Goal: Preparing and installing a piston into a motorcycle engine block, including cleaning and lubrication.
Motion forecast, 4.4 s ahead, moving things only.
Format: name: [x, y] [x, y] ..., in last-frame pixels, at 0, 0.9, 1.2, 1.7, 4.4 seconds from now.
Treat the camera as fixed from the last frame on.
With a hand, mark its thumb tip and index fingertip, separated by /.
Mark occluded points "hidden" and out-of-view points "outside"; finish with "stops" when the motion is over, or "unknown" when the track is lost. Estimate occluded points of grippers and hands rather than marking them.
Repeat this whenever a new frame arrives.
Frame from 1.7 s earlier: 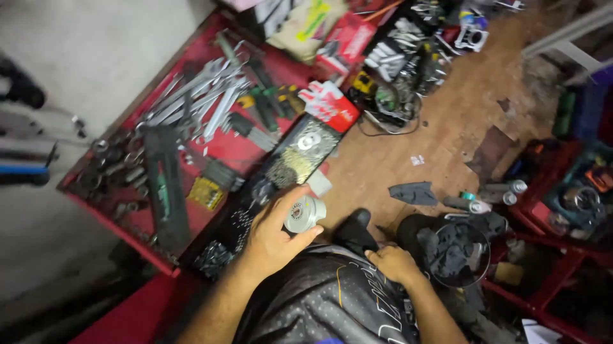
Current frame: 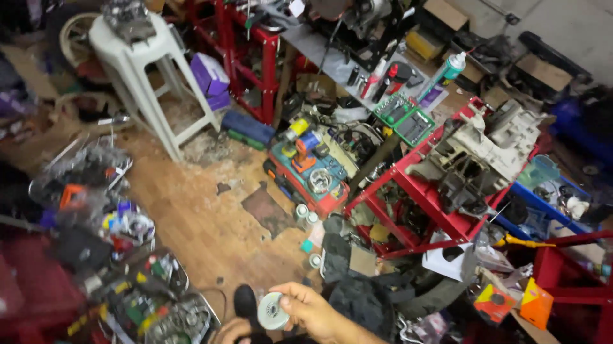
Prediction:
silver piston: [274, 311] [215, 85] [240, 52] [231, 80] [213, 120]
left hand: [247, 328]/[245, 309] [181, 124]/[187, 138] [209, 71]/[223, 87] [226, 87]/[232, 92] [206, 122]/[214, 120]
right hand: [281, 301]/[271, 293] [214, 111]/[207, 98] [232, 66]/[232, 63] [271, 109]/[273, 111] [327, 216]/[326, 221]

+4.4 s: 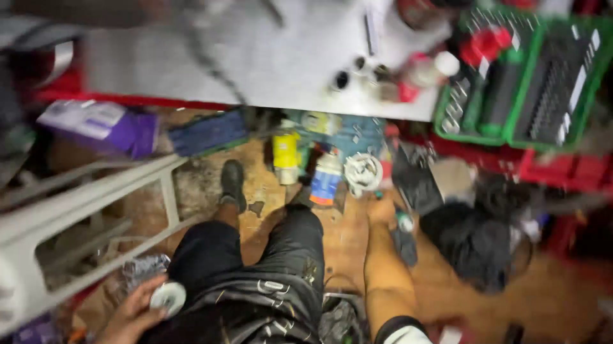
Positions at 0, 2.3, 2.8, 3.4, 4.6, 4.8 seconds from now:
silver piston: [168, 299] [160, 51] stops
grey cleaning rag: hidden [28, 13] [23, 153] [13, 170] [29, 160] [4, 167]
left hand: [165, 310]/[166, 276] [121, 39]/[125, 37] [58, 152]/[49, 168] [31, 146]/[45, 164] [51, 148]/[72, 135] [20, 168]/[62, 143]
right hand: [372, 194]/[374, 200] [288, 217]/[294, 218] [79, 165]/[94, 164] [33, 197]/[57, 168] [15, 165]/[39, 144] outside/[3, 163]

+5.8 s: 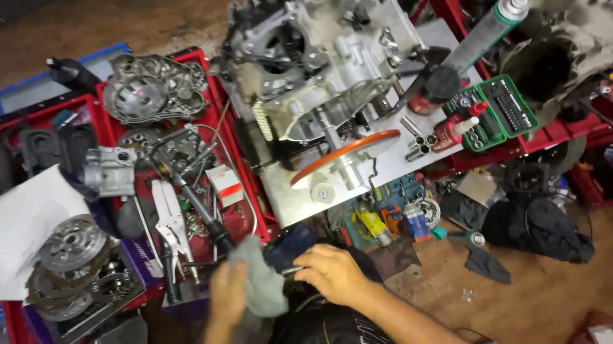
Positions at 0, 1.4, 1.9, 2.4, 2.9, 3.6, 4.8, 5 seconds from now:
silver piston: [323, 194] [334, 242] [314, 256] [305, 262] [303, 299] [295, 320] [278, 288] [283, 292]
steel piston pin: [291, 271] [370, 248] [337, 263] [333, 264] [333, 290] [319, 308] hidden hidden
grey cleaning rag: [259, 279] [226, 237] stops
left hand: [242, 264]/[249, 267] [345, 265]/[320, 232] [341, 278]/[303, 248] [333, 283]/[295, 252] [335, 305]/[295, 278] [333, 338]/[300, 308] [266, 297]/[271, 272] [275, 273]/[297, 272]
right hand: [295, 274]/[295, 263] [376, 255]/[374, 244] [340, 270]/[345, 258] [339, 272]/[338, 267] [339, 300]/[338, 284] [331, 304]/[331, 299] [335, 303]/[312, 279] [399, 240]/[398, 223]

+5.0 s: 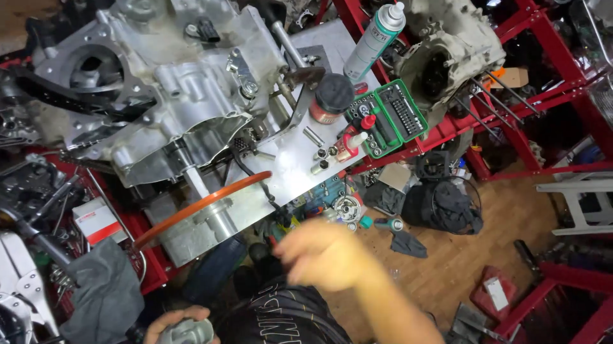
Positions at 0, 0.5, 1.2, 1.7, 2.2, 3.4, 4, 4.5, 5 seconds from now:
silver piston: [187, 334] [202, 246] [205, 233] [207, 225] [207, 225] [207, 225] [207, 225] [229, 247] [257, 275]
dark lubricant bottle with red label: [351, 135] [351, 135] [368, 120] [303, 306] outside [412, 231] [418, 236] [392, 239] [385, 284]
small red bottle cap: [368, 122] [368, 122] [391, 107] [282, 299] hidden [299, 179] [302, 162] stops
left hand: [178, 312]/[206, 306] [206, 260]/[193, 232] [221, 256]/[199, 231] [287, 320]/[270, 295] [257, 339]/[228, 342] [295, 180]/[296, 176] [247, 228]/[234, 219] [209, 229]/[213, 216] [270, 295]/[244, 257]
right hand: [288, 276]/[287, 257] [390, 132]/[388, 103] [372, 131]/[375, 120] [304, 315]/[292, 293] outside/[261, 332] [385, 241]/[391, 223] [400, 245]/[405, 223] [382, 246]/[391, 239] [387, 287]/[393, 252]

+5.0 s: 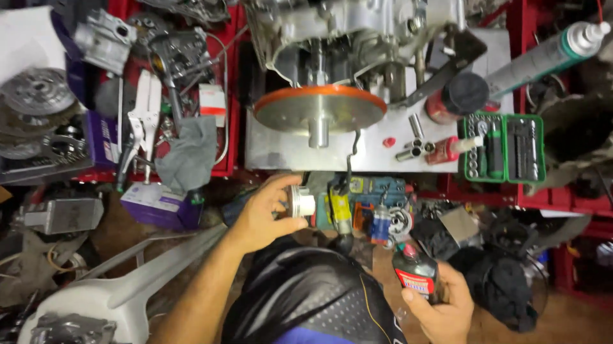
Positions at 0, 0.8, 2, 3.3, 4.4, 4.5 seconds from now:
silver piston: [302, 202] [336, 241] [343, 247] [327, 212] stops
dark lubricant bottle with red label: [416, 273] [451, 302] [453, 307] [412, 291] [414, 284] [417, 281]
left hand: [304, 223]/[300, 180] [343, 259]/[335, 226] [352, 265]/[341, 229] [306, 217]/[323, 203] [303, 206]/[334, 200] [303, 206]/[337, 201]
right hand: [405, 291]/[430, 265] [436, 301]/[492, 295] [440, 300]/[484, 298] [404, 284]/[444, 301] [405, 282]/[444, 291] [407, 278]/[446, 285]

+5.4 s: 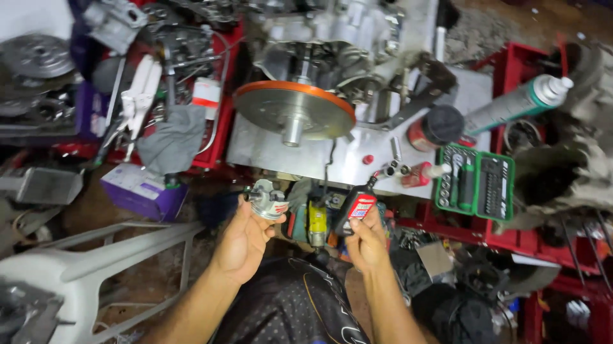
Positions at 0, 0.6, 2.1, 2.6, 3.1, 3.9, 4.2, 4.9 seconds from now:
silver piston: [268, 201] [259, 200] [298, 217] [297, 216] [297, 215] [309, 217] [312, 216] [309, 222]
dark lubricant bottle with red label: [356, 209] [360, 167] [339, 163] stops
left hand: [244, 199]/[269, 195] [231, 194]/[263, 197] [284, 195]/[294, 215] [284, 194]/[293, 214] [285, 191]/[295, 213] [297, 196]/[304, 217] [303, 196]/[309, 216] [301, 195]/[310, 224]
right hand: [352, 221]/[359, 208] [352, 182]/[379, 169] [303, 273]/[295, 239] [302, 269]/[295, 229] [311, 263]/[304, 229] [312, 277]/[303, 239] [312, 270]/[305, 227] [318, 266]/[314, 230]

